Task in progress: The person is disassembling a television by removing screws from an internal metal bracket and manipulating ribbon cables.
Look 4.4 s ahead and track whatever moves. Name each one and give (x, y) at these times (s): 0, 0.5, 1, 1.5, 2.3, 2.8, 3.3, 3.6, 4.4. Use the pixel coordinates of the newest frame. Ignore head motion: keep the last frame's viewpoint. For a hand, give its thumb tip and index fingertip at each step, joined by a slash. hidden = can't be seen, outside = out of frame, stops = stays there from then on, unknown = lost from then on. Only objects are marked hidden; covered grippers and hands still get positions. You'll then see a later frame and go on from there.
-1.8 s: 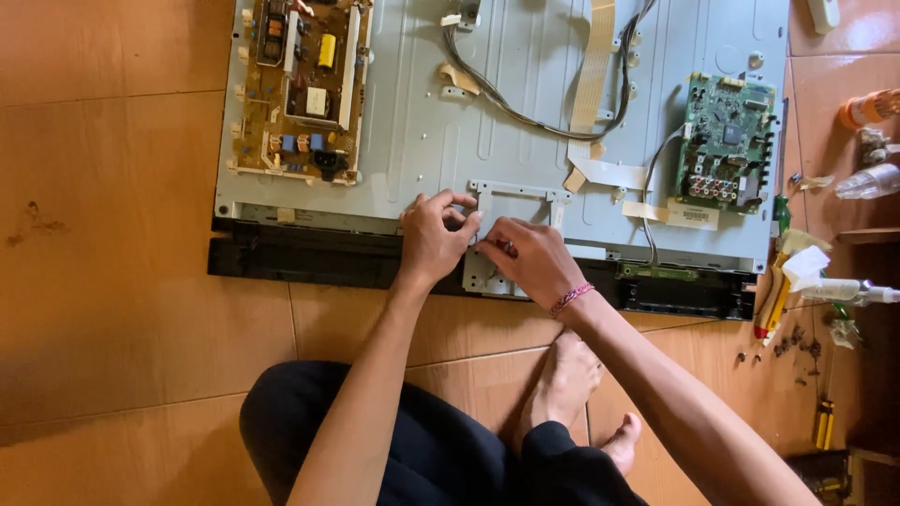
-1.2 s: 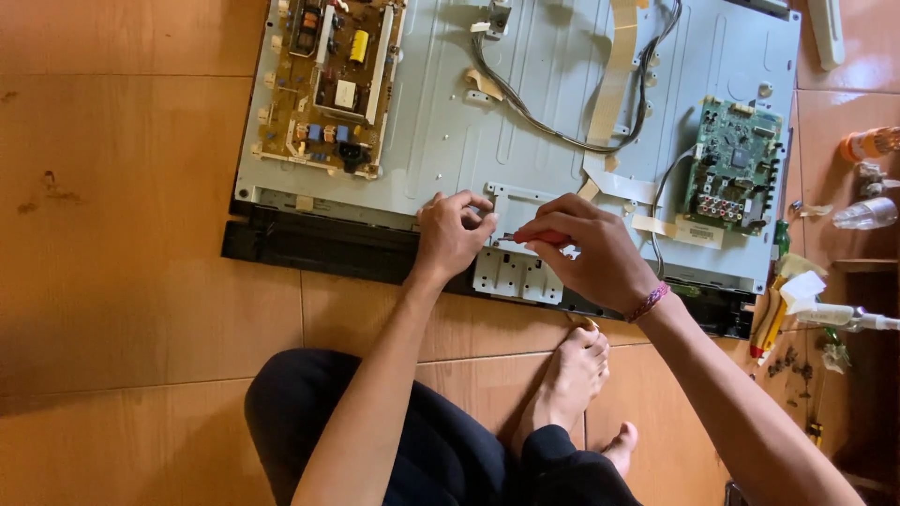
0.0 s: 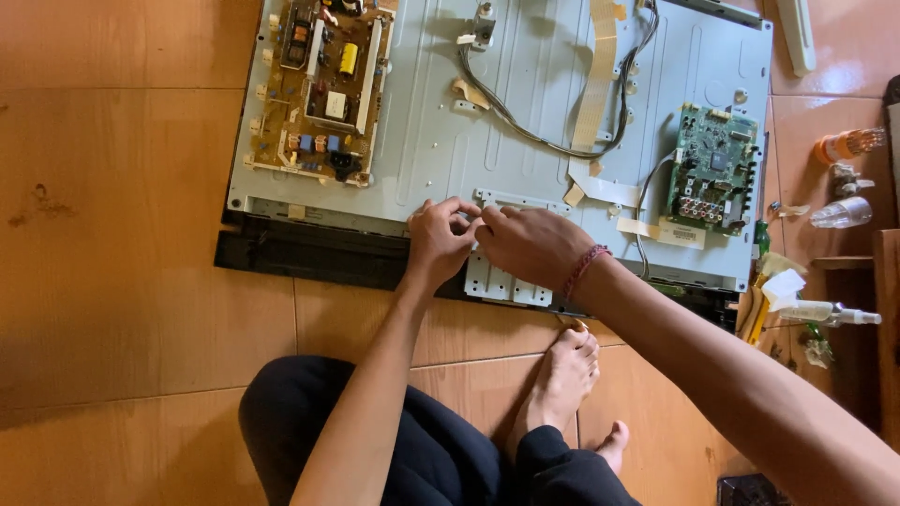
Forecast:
left hand: (479, 222)/(479, 216) (479, 222)/(478, 217) (482, 224)/(479, 218) (479, 222)/(476, 215) (480, 226)/(477, 216) (482, 228)/(475, 220) (478, 228)/(472, 224) (480, 231)/(474, 226) (451, 239)/(450, 226)
right hand: (505, 233)/(498, 234) (498, 242)/(509, 244) (500, 246)/(508, 247) (504, 244)/(509, 243) (499, 248)/(490, 243) (491, 239)/(488, 248) (508, 249)/(506, 246) (510, 239)/(507, 225) (468, 254)/(473, 248)

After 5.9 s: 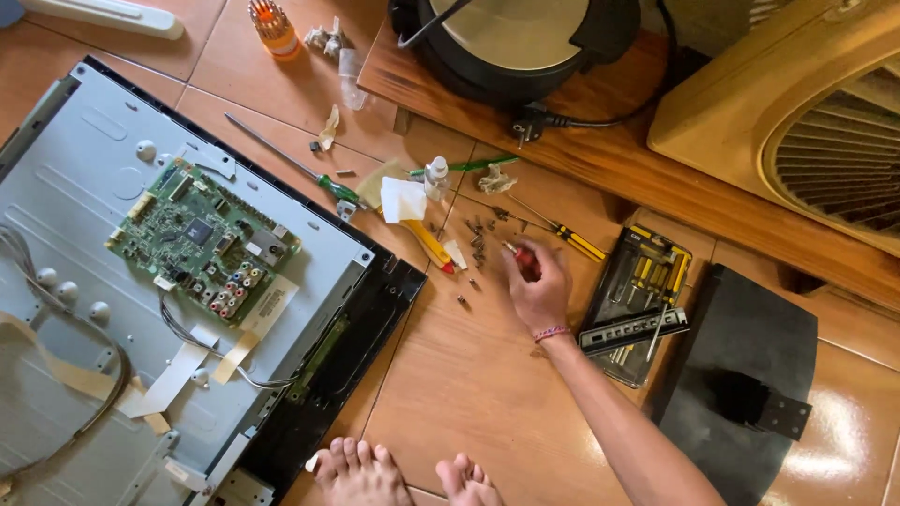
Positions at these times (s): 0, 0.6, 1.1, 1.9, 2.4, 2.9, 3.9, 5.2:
stubby red screwdriver: (525, 261) (525, 253) (532, 251) (556, 254) (567, 248) (550, 250) (530, 246) hidden
right hand: (501, 254)/(511, 240) (510, 242)/(508, 234) (516, 248)/(520, 232) (541, 236)/(533, 245) (554, 234)/(549, 233) (535, 236)/(534, 233) (512, 239)/(517, 225) (412, 255)/(433, 231)

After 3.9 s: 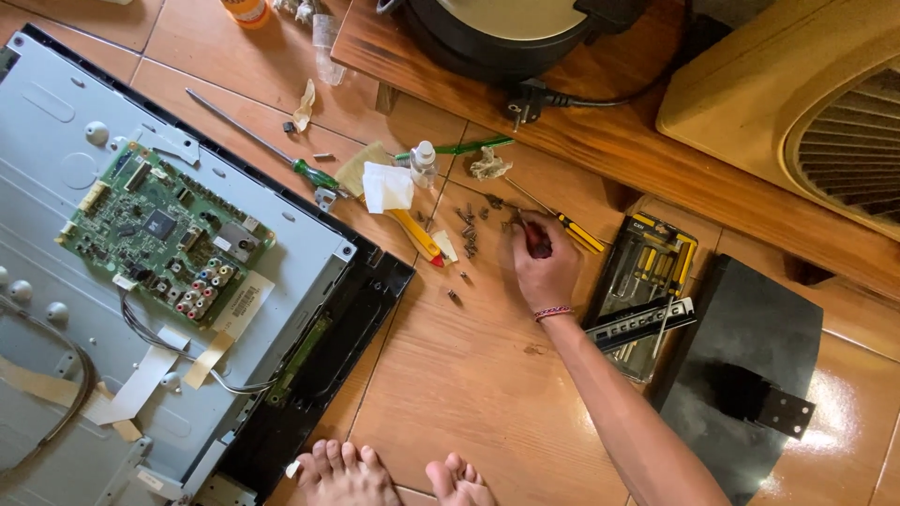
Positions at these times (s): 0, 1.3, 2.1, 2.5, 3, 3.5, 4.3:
yellow-handled paintbrush: (399, 214) (391, 222) (341, 206) stops
right hand: (516, 229)/(521, 214) (407, 248)/(429, 221) (502, 231)/(501, 222) (508, 229)/(507, 220) (510, 227)/(509, 217) (506, 229)/(506, 221) (439, 268)/(444, 248)

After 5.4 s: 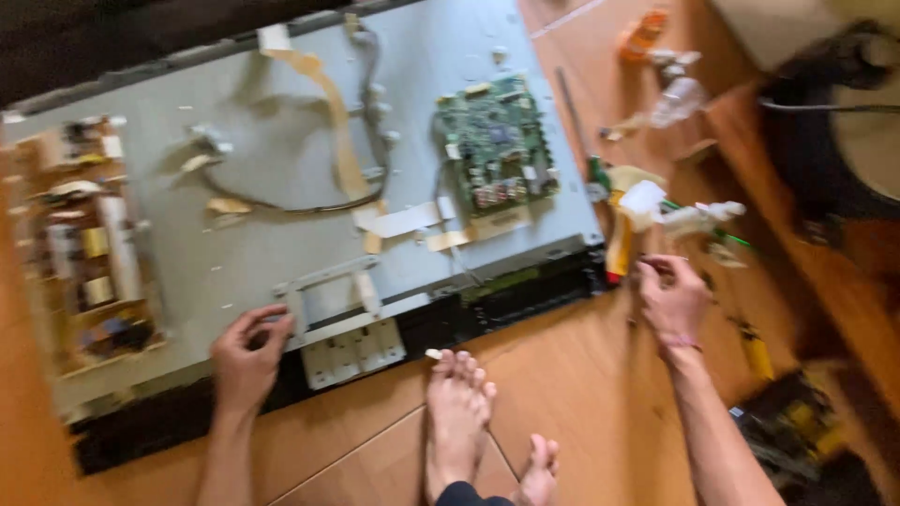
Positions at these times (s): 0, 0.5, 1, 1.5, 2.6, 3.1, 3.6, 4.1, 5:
stubby red screwdriver: hidden hidden (547, 297) (456, 283) hidden hidden hidden hidden (415, 312)
perforated metal bracket with crossbar: (352, 350) (352, 350) (352, 350) (370, 306) (361, 312) (346, 307) (358, 316) stops
left hand: (291, 323)/(284, 312) (299, 307)/(295, 298) (266, 306)/(260, 292) (333, 330)/(314, 317) (331, 353)/(311, 323) (314, 341)/(299, 317) (325, 355)/(318, 339) (324, 349)/(308, 326) (321, 347)/(308, 325)
right hand: (641, 265)/(647, 261) (667, 258)/(673, 254) (510, 286)/(510, 272) (428, 278)/(421, 272) (416, 309)/(409, 307) (404, 284)/(402, 286) (412, 302)/(409, 301) (402, 308)/(399, 306) (393, 319)/(396, 313)

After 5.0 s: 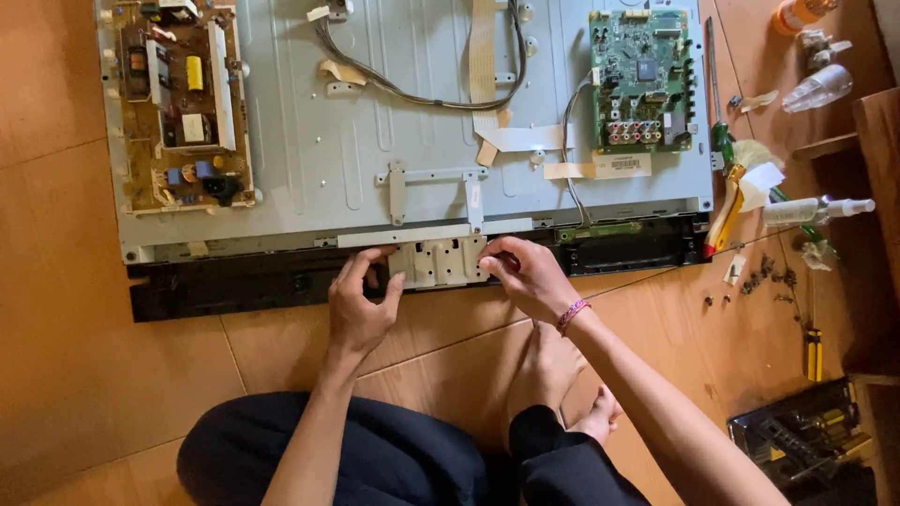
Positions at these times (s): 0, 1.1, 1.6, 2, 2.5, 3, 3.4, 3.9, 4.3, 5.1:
stubby red screwdriver: (509, 261) (508, 267) (504, 264) (507, 267) (510, 264) (539, 266) (532, 279) (528, 275) (525, 269) hidden
perforated metal bracket with crossbar: (439, 260) (442, 262) (439, 260) (438, 262) (441, 261) (443, 261) (444, 262) (446, 262) (446, 265) (463, 272)
left hand: (400, 276)/(392, 250) (403, 281)/(393, 265) (401, 274)/(394, 251) (398, 275)/(393, 254) (402, 276)/(397, 261) (398, 278)/(399, 259) (408, 289)/(402, 263) (410, 290)/(406, 262) (413, 296)/(405, 263) (418, 301)/(403, 268)
right hand: (486, 264)/(484, 259) (486, 267)/(485, 259) (485, 269)/(483, 263) (486, 271)/(483, 265) (488, 267)/(486, 263) (513, 266)/(507, 259) (507, 285)/(498, 276) (504, 280)/(497, 270) (501, 270)/(497, 262) (539, 277)/(525, 272)

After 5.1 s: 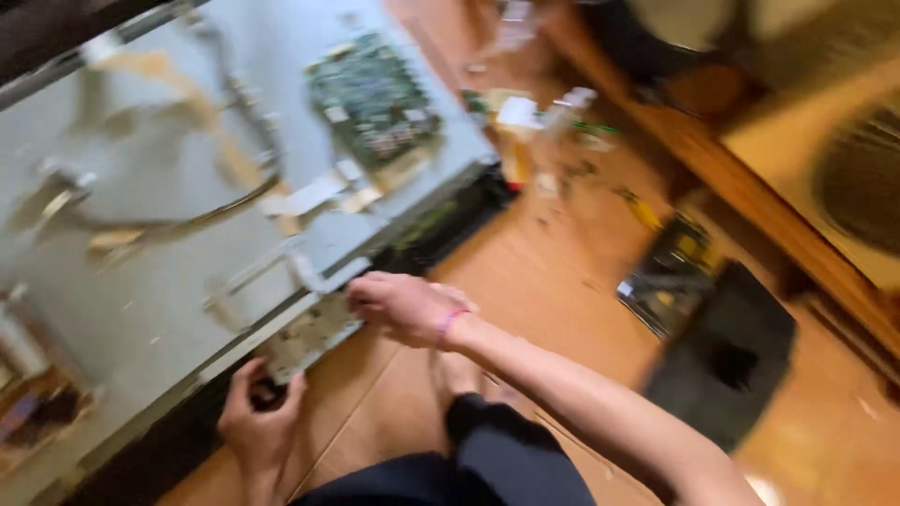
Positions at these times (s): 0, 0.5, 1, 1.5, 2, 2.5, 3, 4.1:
stubby red screwdriver: hidden hidden hidden (451, 353) (404, 297) (391, 290) (384, 290) (390, 286)
perforated metal bracket with crossbar: (307, 337) (315, 353) (324, 345) (318, 341) (316, 327) (319, 325) (318, 324) (324, 320)
left hand: (299, 381)/(266, 363) (307, 385)/(284, 363) (315, 389)/(287, 367) (306, 380)/(279, 360) (280, 367)/(277, 356) (286, 364)/(278, 357) stops
right hand: (371, 300)/(356, 305) (371, 374)/(363, 366) (433, 467)/(420, 451) (445, 360)/(441, 354) (388, 313)/(379, 306) (372, 310)/(373, 307) (368, 304)/(368, 299) (375, 302)/(373, 290)

